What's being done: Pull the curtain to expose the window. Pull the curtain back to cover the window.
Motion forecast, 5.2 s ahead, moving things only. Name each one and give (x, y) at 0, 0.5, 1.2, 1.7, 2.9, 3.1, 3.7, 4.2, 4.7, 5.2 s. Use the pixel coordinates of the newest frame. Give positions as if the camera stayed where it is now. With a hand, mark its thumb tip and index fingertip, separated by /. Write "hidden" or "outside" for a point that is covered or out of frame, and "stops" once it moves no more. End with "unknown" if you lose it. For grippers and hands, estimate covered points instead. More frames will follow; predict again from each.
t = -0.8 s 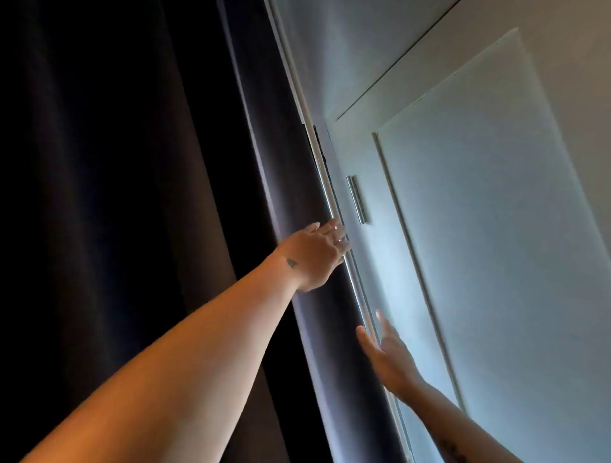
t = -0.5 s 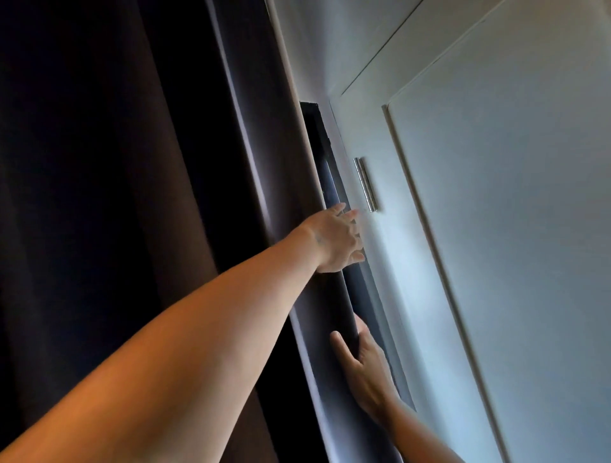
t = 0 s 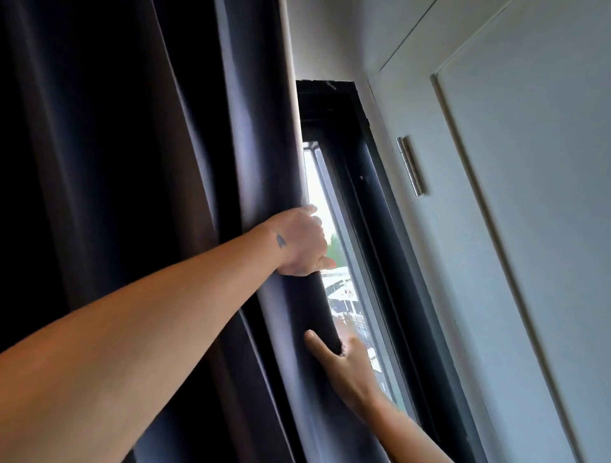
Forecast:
dark gray pleated curtain: (177, 210) (106, 219) outside outside hidden hidden hidden hidden hidden hidden
left hand: (336, 262)/(306, 250) (267, 271)/(260, 249) (127, 294)/(131, 260) outside outside outside unknown
right hand: (301, 330)/(305, 335) (235, 353)/(226, 390) (75, 420)/(55, 455) outside unknown

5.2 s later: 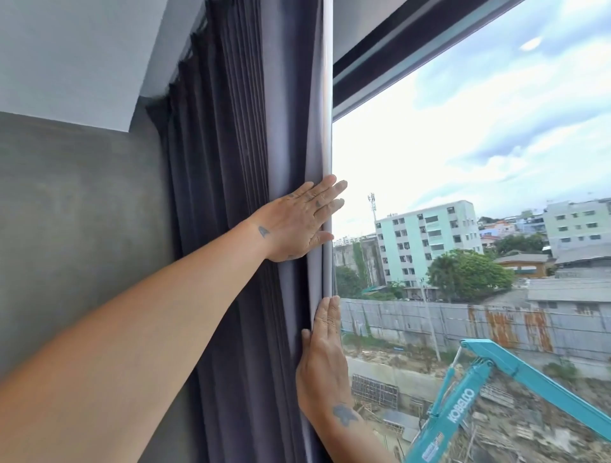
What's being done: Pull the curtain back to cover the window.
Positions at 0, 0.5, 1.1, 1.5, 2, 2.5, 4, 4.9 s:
dark gray pleated curtain: (250, 196) (244, 207) (225, 223) (202, 229) (186, 237) (182, 237) (181, 205) (179, 204)
left hand: (334, 230)/(345, 189) (297, 239)/(308, 206) (263, 246)/(273, 220) (237, 252)/(245, 229) (217, 255)/(222, 236) (210, 254)/(214, 237) (213, 225)/(216, 202) (207, 225)/(209, 202)
right hand: (307, 324)/(328, 292) (278, 315)/(299, 290) (248, 311)/(267, 292) (225, 307)/(241, 291) (206, 304)/(218, 289) (204, 300)/(215, 287) (205, 292)/(203, 283) (203, 288)/(212, 280)

